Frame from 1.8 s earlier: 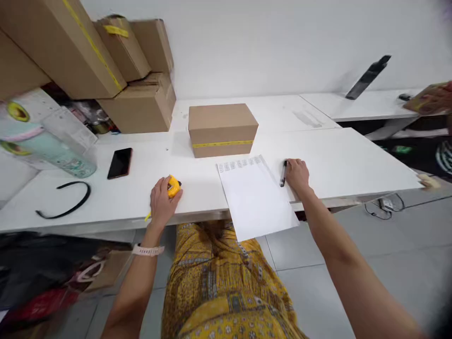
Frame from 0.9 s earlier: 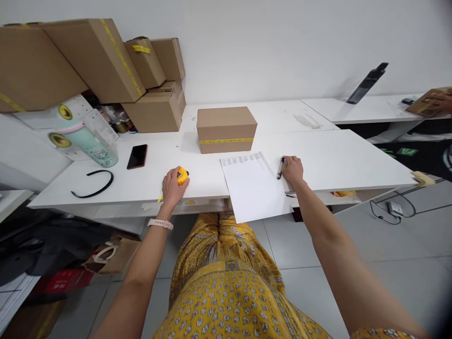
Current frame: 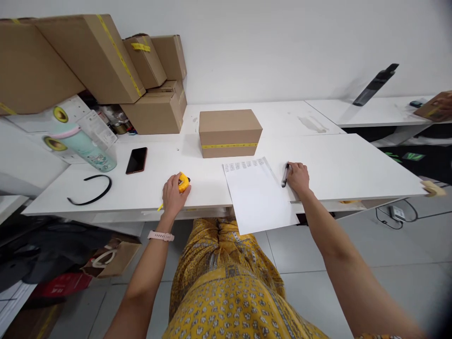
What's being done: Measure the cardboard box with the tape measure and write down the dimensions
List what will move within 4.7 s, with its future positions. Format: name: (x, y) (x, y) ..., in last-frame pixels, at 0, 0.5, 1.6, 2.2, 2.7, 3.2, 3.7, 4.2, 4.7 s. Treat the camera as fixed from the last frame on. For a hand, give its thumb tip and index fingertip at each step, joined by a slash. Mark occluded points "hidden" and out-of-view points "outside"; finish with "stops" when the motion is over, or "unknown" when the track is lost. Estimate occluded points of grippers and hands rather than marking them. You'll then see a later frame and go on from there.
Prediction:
yellow tape measure: (183, 182) (183, 181) (183, 184) (184, 184) (183, 184) (183, 184) (183, 184) (220, 189) (182, 118)
left hand: (188, 186)/(181, 174) (189, 185)/(181, 173) (189, 186)/(181, 175) (190, 186)/(182, 174) (190, 185)/(180, 175) (190, 186)/(180, 174) (190, 185)/(180, 173) (221, 195)/(220, 180) (183, 110)/(187, 115)
right hand: (291, 172)/(287, 164) (292, 171)/(286, 164) (271, 168)/(265, 165) (235, 176)/(233, 171) (247, 173)/(242, 169) (258, 171)/(252, 167) (270, 169)/(265, 165) (230, 178)/(225, 187) (271, 102)/(271, 109)

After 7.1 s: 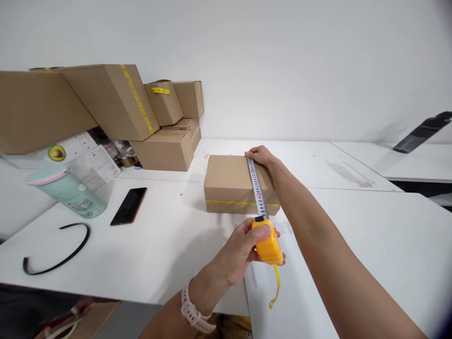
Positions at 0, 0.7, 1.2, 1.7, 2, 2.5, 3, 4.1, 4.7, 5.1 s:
yellow tape measure: (266, 240) (203, 212) (233, 242) (235, 272) (234, 270) (239, 270) (238, 317) (234, 318) (190, 252) (186, 253)
cardboard box with yellow tape: (239, 184) (245, 185) (247, 174) (246, 176) (247, 176) (247, 175) (245, 192) (245, 187) stops
black and white pen: (336, 263) (336, 263) (336, 263) (336, 263) (336, 263) (336, 263) (336, 263) (336, 263) (353, 241) (318, 248)
left hand: (275, 227)/(272, 231) (207, 208)/(205, 200) (242, 245)/(236, 216) (244, 277)/(245, 253) (243, 280)/(244, 256) (248, 280)/(246, 255) outside/(245, 288) (234, 337)/(221, 267) (198, 255)/(198, 237) (284, 295)/(279, 265)

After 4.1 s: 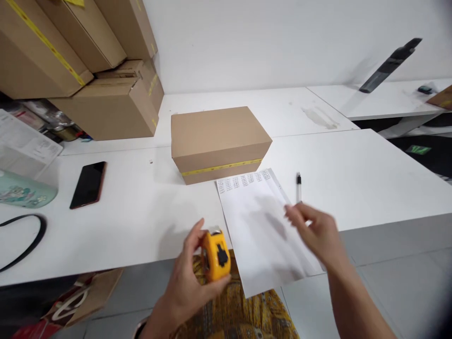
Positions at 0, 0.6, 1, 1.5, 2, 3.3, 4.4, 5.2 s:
yellow tape measure: (217, 255) (170, 216) (166, 218) stops
black and white pen: (299, 190) (315, 174) (286, 185) (281, 174) (284, 173) (282, 171) stops
left hand: (218, 267)/(200, 221) (178, 217)/(175, 201) (259, 228)/(254, 207) (270, 221)/(260, 197) stops
right hand: (284, 207)/(286, 221) (319, 181)/(314, 173) (297, 172)/(282, 178) (258, 173)/(260, 176) (257, 173)/(261, 178) stops

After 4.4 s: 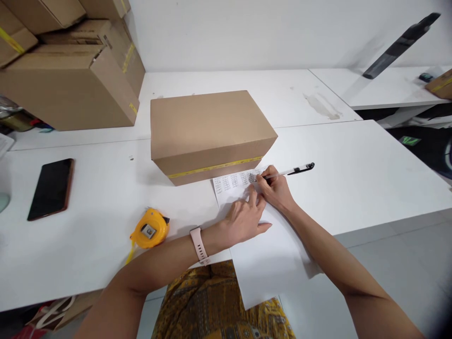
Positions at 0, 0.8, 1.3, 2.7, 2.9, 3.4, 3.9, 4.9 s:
yellow tape measure: (150, 229) (150, 229) (150, 229) (150, 229) (150, 229) (150, 229) (153, 227) (149, 318)
black and white pen: (286, 173) (288, 171) (286, 172) (288, 170) (287, 170) (314, 178) (291, 189) (286, 192)
left hand: (270, 225)/(260, 196) (270, 225)/(260, 196) (270, 224)/(260, 196) (270, 224)/(259, 195) (270, 224)/(259, 195) (266, 227)/(259, 201) (160, 231)/(150, 210) outside/(171, 257)
right hand: (256, 176)/(263, 181) (258, 176)/(264, 180) (257, 176)/(263, 181) (259, 175)/(265, 180) (259, 175)/(265, 180) (299, 163)/(295, 161) (297, 182)/(286, 167) (174, 301)/(200, 290)

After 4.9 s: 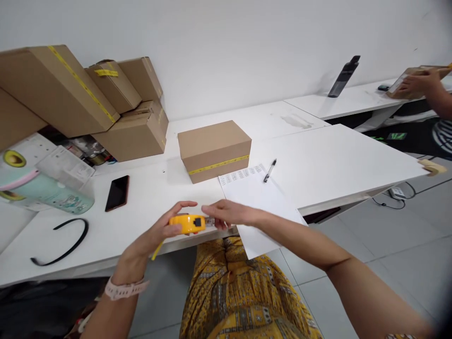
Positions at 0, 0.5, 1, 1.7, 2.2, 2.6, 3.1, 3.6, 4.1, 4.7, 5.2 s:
yellow tape measure: (188, 224) (146, 153) (158, 150) (163, 149) (224, 193) (229, 159) (232, 166) (183, 183) (171, 169) (159, 162) (204, 183)
left hand: (185, 224)/(196, 204) (140, 143)/(152, 145) (155, 141)/(164, 144) (160, 138)/(170, 144) (221, 187)/(223, 179) (225, 144)/(228, 152) (232, 150)/(230, 156) (194, 180)/(183, 176) (175, 163)/(172, 162) (164, 157)/(164, 152) (214, 184)/(201, 169)
right hand: (200, 203)/(213, 221) (256, 118)/(258, 127) (237, 125)/(241, 131) (232, 129)/(239, 135) (207, 111)/(215, 119) (202, 122)/(210, 127) (204, 126)/(209, 129) (243, 116)/(239, 126) (229, 114)/(235, 124) (218, 98)/(231, 115) (222, 110)/(231, 125)

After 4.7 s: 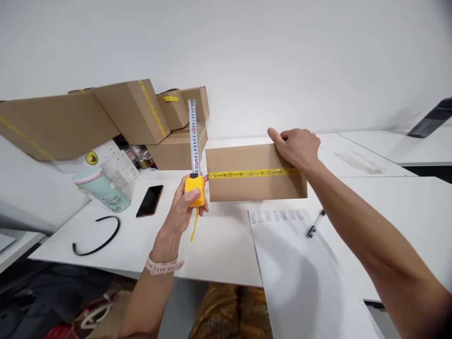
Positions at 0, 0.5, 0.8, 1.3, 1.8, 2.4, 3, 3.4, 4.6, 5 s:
yellow tape measure: (195, 190) (239, 231) (278, 263) (294, 277) (301, 280) (297, 315) (292, 316) hidden (199, 244) (200, 241)
cardboard box with yellow tape: (256, 173) (256, 182) (255, 184) (255, 184) (257, 184) (256, 183) (249, 201) (245, 188) stops
black and white pen: (316, 223) (316, 223) (316, 223) (316, 223) (316, 223) (316, 223) (316, 223) (316, 223) (323, 229) (375, 236)
left hand: (202, 189)/(202, 180) (253, 242)/(238, 212) (299, 280)/(282, 250) (324, 306)/(295, 266) (328, 313)/(299, 271) outside/(290, 283) outside/(285, 281) unknown
right hand: (269, 131)/(279, 149) (269, 142)/(276, 159) (273, 142)/(274, 157) (265, 145)/(276, 163) (263, 147)/(278, 162) (266, 142)/(276, 163) (266, 182)/(274, 187) (306, 170)/(282, 173) (323, 218)/(319, 212) (348, 212)/(341, 217)

